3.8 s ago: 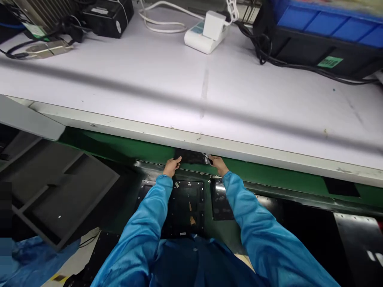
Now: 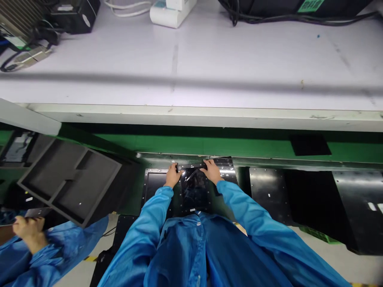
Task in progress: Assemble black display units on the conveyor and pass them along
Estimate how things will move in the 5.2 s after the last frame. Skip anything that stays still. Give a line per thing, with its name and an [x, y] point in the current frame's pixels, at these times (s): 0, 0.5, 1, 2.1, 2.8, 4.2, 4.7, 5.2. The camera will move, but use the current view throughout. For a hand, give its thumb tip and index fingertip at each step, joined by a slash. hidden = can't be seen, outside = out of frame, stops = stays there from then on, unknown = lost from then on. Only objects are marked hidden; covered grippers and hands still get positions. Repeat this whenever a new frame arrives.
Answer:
black fixture cover plate: [155, 187] [155, 187] [162, 189] [173, 193] [194, 189] [195, 193] [280, 202] [278, 202]
left hand: [182, 172]/[177, 166] [183, 168]/[180, 166] [155, 207]/[137, 213] [180, 225]/[172, 211] [180, 196]/[179, 194] [185, 193]/[184, 190] [264, 200]/[261, 201] [141, 238]/[140, 233]
right hand: [202, 170]/[203, 162] [201, 167]/[204, 164] [182, 192]/[182, 193] [173, 199]/[176, 201] [205, 192]/[208, 197] [208, 186]/[210, 191] unknown

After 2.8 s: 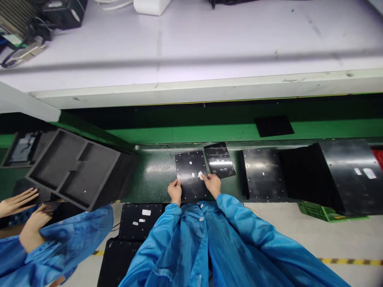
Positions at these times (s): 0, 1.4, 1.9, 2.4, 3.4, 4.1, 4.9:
black fixture cover plate: [193, 175] [194, 177] [272, 175] [268, 174] [262, 172] stops
black fixture cover plate: hidden hidden hidden [134, 219] [127, 209] [164, 171] [155, 178]
black fixture base frame: hidden hidden hidden hidden [136, 209] [169, 171] [188, 176]
left hand: [179, 182]/[179, 180] [183, 178]/[183, 175] [258, 176]/[255, 177] [145, 221]/[143, 218] unknown

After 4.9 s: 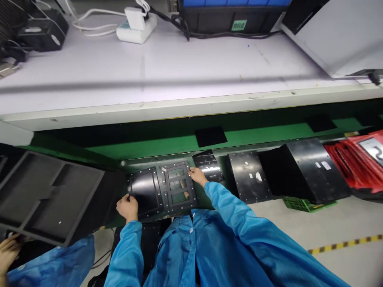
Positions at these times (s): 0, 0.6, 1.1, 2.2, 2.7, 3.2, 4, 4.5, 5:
glossy black display panel: [208, 167] [208, 168] [201, 179] [172, 197] [180, 184] [177, 185] [184, 184] stops
left hand: [132, 196]/[131, 194] [169, 184]/[168, 181] [187, 176]/[193, 176] [155, 175]/[166, 183] [164, 193]/[164, 199] [170, 198]/[167, 203] [177, 204]/[172, 202] [173, 180]/[168, 180] [174, 167]/[170, 166]
right hand: [190, 172]/[190, 171] [207, 168]/[214, 172] [209, 177]/[208, 181] [187, 194]/[186, 195] [185, 190]/[187, 186] [182, 189]/[184, 186] [197, 200]/[202, 201] [194, 175]/[197, 173] [188, 163]/[192, 162]

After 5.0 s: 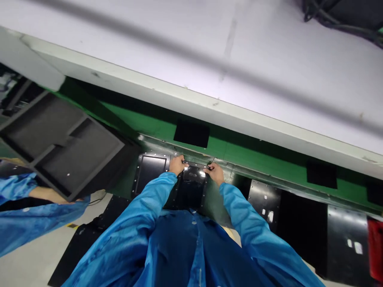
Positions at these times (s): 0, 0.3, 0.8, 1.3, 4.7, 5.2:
black fixture cover plate: [149, 175] [149, 175] [149, 178] [158, 197] hidden hidden
left hand: [188, 165]/[185, 161] [179, 168]/[172, 161] [147, 187]/[129, 190] [154, 213]/[154, 208] unknown
right hand: [205, 168]/[209, 168] [206, 170]/[210, 166] [162, 196]/[161, 192] [149, 201]/[160, 186] [218, 174]/[224, 174] [219, 181]/[222, 182]

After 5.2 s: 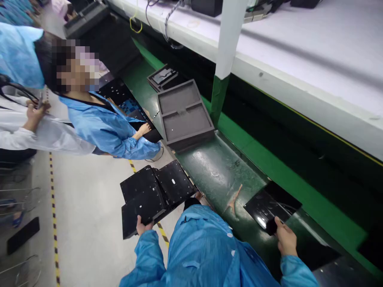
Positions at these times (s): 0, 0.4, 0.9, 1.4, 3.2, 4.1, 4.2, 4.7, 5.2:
glossy black display panel: [272, 207] [274, 211] [275, 215] [275, 215] [275, 215] [270, 213] [274, 215] [304, 241] [272, 219]
black fixture cover plate: hidden [137, 206] [209, 189] [211, 170] [203, 167] [204, 170] stops
black fixture base frame: hidden [136, 218] [210, 193] [210, 174] hidden [235, 199] [235, 199] [245, 205] [250, 205]

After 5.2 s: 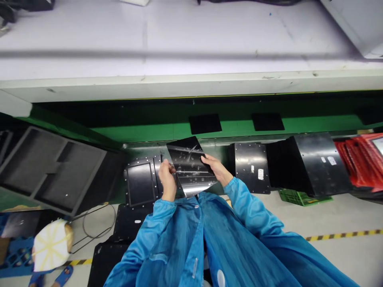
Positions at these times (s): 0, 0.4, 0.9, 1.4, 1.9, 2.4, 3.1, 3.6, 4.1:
glossy black display panel: [191, 166] [190, 164] [184, 162] [185, 168] [187, 169] stops
right hand: [200, 158]/[198, 158] [199, 159]/[198, 160] [197, 162]/[201, 168] [189, 164]/[191, 165] [190, 165]/[191, 163] [190, 161]/[192, 159] [194, 162]/[200, 156] [200, 183]/[205, 183] [199, 165]/[203, 160]

